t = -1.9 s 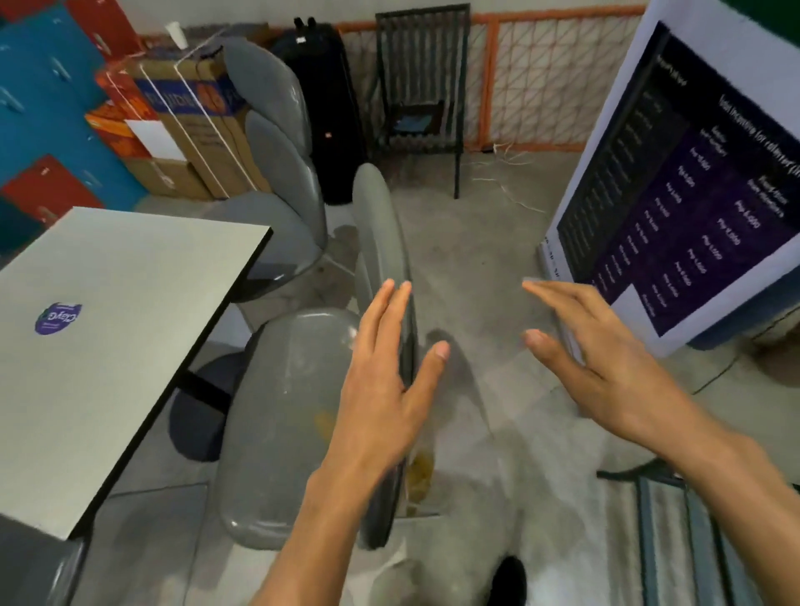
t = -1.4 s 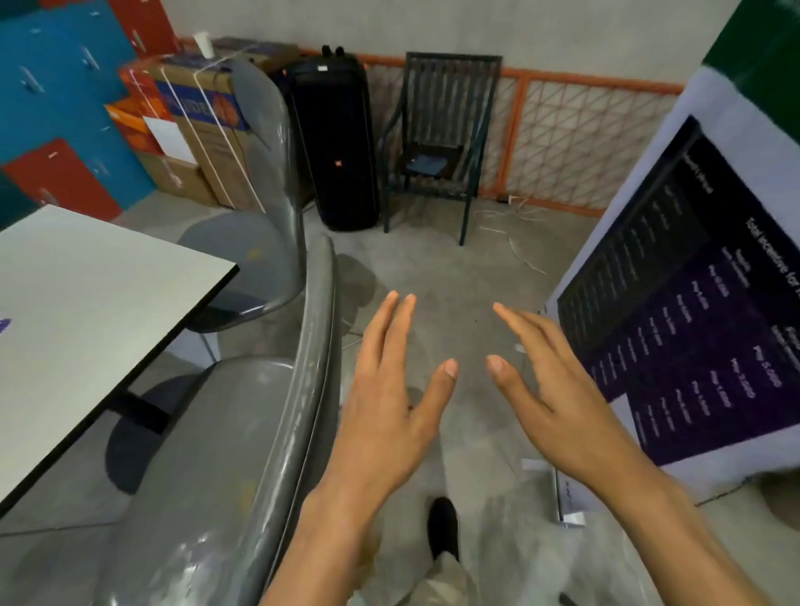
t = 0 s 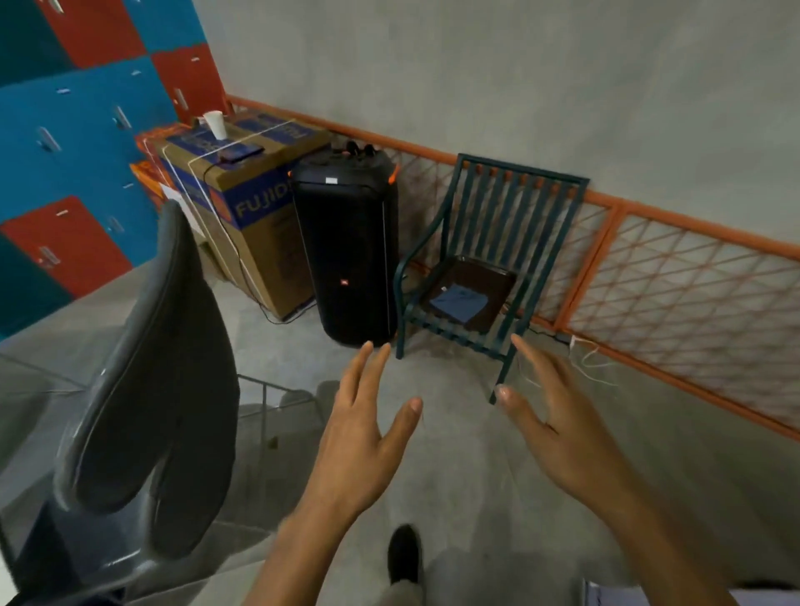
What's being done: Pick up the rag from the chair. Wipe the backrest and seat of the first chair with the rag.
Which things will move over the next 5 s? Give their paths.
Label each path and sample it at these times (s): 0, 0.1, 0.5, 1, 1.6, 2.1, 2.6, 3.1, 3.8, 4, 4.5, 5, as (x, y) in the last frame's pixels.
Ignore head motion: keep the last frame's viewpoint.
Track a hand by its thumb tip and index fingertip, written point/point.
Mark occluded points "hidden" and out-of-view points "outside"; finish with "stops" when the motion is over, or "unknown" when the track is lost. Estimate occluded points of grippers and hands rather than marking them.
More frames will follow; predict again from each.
blue cloth rag: (459, 302) (459, 302) (459, 302) (459, 302) (459, 302) (469, 303) (467, 314) (468, 286) (466, 147) (456, 114) (390, 117) (318, 211)
left hand: (419, 400)/(386, 338) (423, 357)/(394, 305) (432, 239)/(417, 209) (459, 211)/(453, 192) (473, 246)/(467, 240) (468, 288)/(468, 277) (463, 294)/(462, 288) (455, 272)/(455, 272) (451, 141)/(451, 141) (439, 98)/(438, 98) (368, 86)/(364, 84) (285, 177)/(273, 171)
right hand: (505, 389)/(513, 330) (493, 347)/(502, 300) (475, 234)/(484, 215) (486, 214)/(493, 208) (491, 245)/(495, 242) (482, 287)/(487, 284) (483, 297)/(482, 298) (481, 273)/(478, 270) (481, 131)/(477, 129) (471, 91)/(465, 85) (392, 74)/(384, 73) (308, 148)/(301, 149)

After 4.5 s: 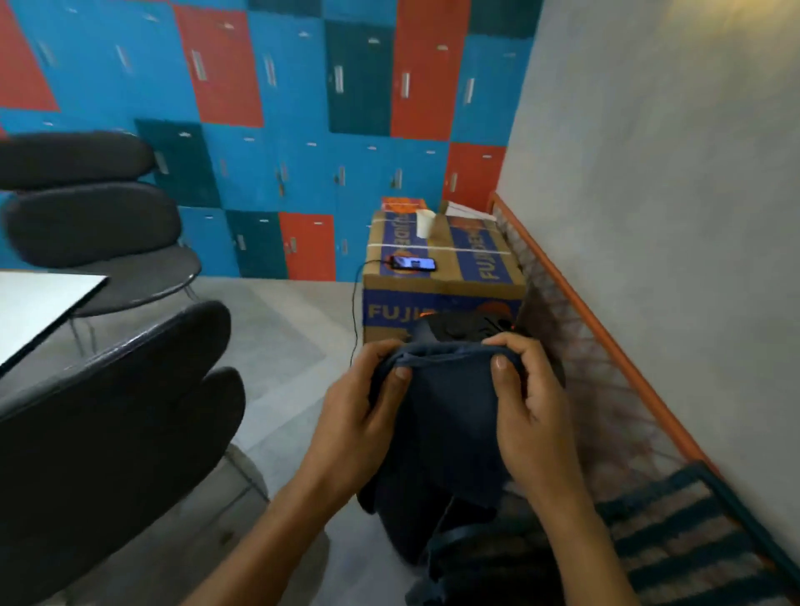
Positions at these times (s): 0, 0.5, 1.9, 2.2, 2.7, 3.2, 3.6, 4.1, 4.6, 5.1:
blue cloth rag: (448, 419) (66, 539) outside outside outside outside outside hidden hidden hidden
left hand: (405, 360)/(413, 346) outside outside outside outside outside unknown
right hand: (500, 356)/(483, 344) (82, 448)/(57, 446) outside outside outside outside outside unknown

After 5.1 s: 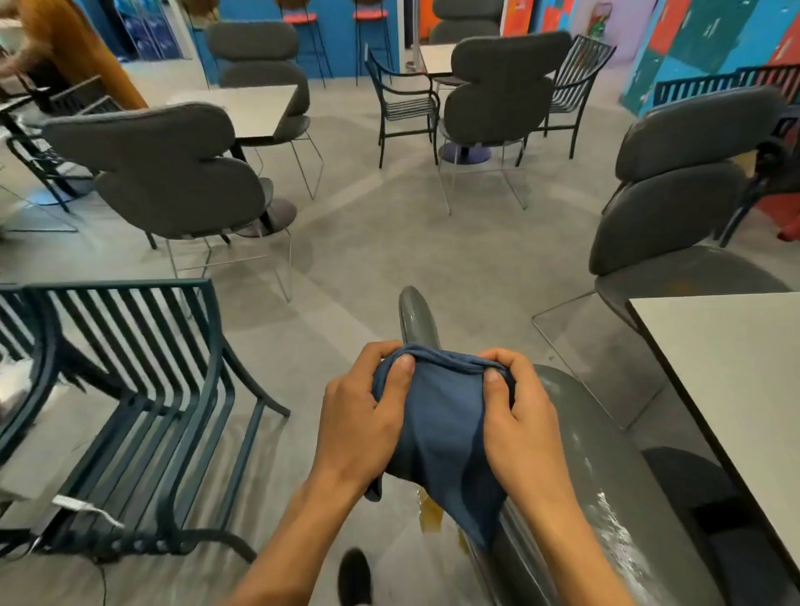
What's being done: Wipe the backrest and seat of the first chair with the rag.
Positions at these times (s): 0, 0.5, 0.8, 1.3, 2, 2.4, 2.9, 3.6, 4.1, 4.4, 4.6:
blue cloth rag: (445, 431) (382, 277) (375, 230) (413, 180) (497, 161) (524, 181) (582, 235) (594, 305) (532, 310) (488, 337) (456, 355)
left hand: (405, 358)/(412, 351) (364, 229)/(373, 231) (360, 195)/(369, 197) (405, 155)/(411, 158) (509, 142)/(514, 142) (552, 164)/(556, 168) (624, 223)/(629, 232) (633, 322)/(641, 325) (564, 340)/(567, 345) (512, 375)/(527, 384) (472, 387)/(487, 398)
right hand: (491, 367)/(475, 364) (430, 245)/(416, 237) (415, 204)/(404, 198) (445, 170)/(438, 163) (526, 163)/(528, 161) (544, 190)/(547, 188) (591, 254)/(598, 250) (572, 315)/(579, 318) (497, 303)/(503, 301) (452, 322)/(452, 324) (423, 344)/(423, 342)

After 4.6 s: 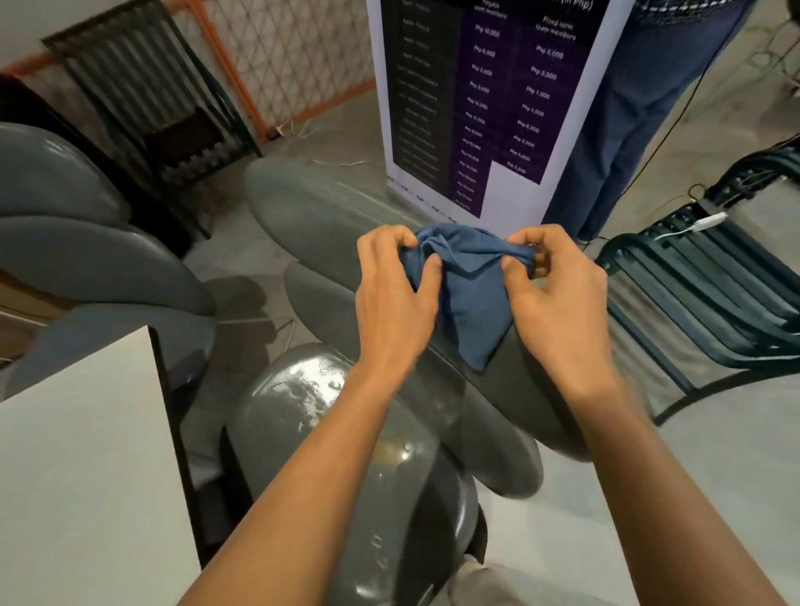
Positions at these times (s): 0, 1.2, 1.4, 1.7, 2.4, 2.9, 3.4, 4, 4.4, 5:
blue cloth rag: (470, 285) (382, 213) (374, 223) (327, 203) (304, 241) (345, 270) (386, 249) (463, 261) (448, 265) (547, 323)
left hand: (435, 258)/(415, 245) (397, 226)/(398, 203) (373, 209)/(378, 191) (316, 183)/(318, 169) (266, 229)/(252, 222) (317, 258)/(301, 262) (417, 285)/(397, 249) (468, 302)/(477, 263) (459, 294)/(469, 250) (543, 369)/(562, 331)
right hand: (511, 257)/(508, 243) (465, 255)/(469, 242) (446, 248)/(454, 234) (416, 232)/(432, 220) (397, 224)/(424, 222) (403, 229)/(429, 234) (408, 229)/(419, 210) (516, 292)/(518, 285) (558, 334)/(567, 309) (577, 358)/(577, 321)

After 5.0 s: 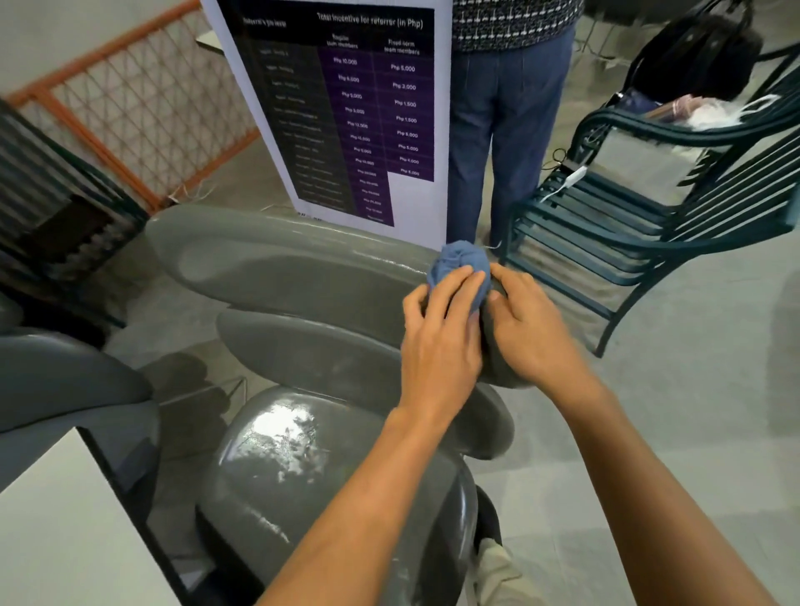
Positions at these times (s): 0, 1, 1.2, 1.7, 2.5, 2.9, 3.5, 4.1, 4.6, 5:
blue cloth rag: (458, 272) (464, 299) (430, 290) (469, 312) (482, 321) (487, 322) (499, 332) (496, 324) (506, 342) (507, 351)
left hand: (468, 312)/(471, 275) (433, 268)/(448, 247) (412, 249)/(420, 225) (379, 235)/(385, 232) stops
right hand: (492, 294)/(483, 266) (489, 288)/(517, 248) (439, 288)/(456, 253) (509, 319)/(540, 294) (518, 311)/(537, 301) (526, 306)/(537, 298) (539, 332)/(551, 315) (528, 322)/(544, 308) (546, 342)/(553, 324) (546, 352)/(551, 333)

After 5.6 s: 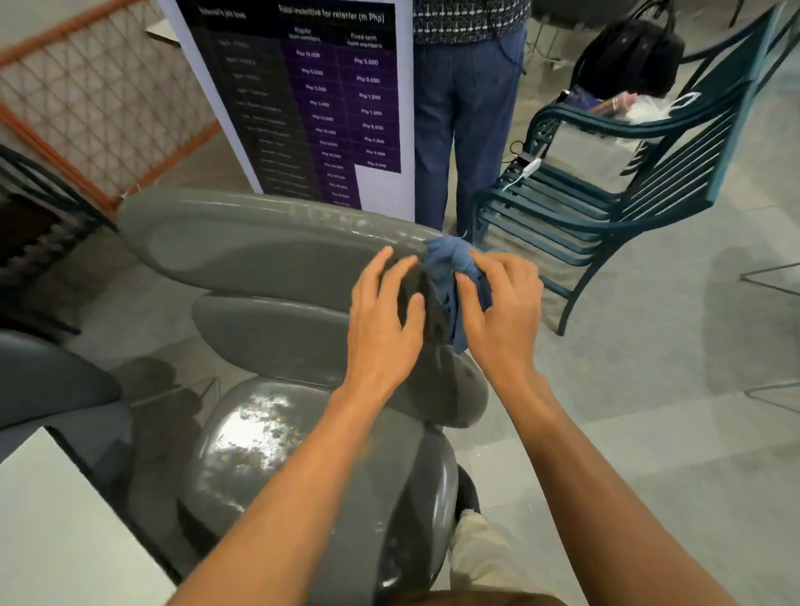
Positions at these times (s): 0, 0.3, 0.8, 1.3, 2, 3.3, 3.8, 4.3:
blue cloth rag: (452, 277) (415, 321) (371, 315) (384, 311) (319, 218) (304, 395) (299, 331) (295, 316)
left hand: (416, 298)/(410, 259) (449, 362)/(424, 317) (371, 316)/(353, 299) (380, 320)/(369, 302) (309, 231)/(300, 200) (300, 415)/(285, 383) (297, 351)/(284, 325) (295, 334)/(291, 308)
right hand: (466, 275)/(471, 262) (417, 325)/(419, 308) (448, 295)/(440, 284) (455, 269)/(451, 232) (453, 272)/(448, 230) (354, 375)/(339, 352) (356, 351)/(338, 332) (334, 350)/(316, 323)

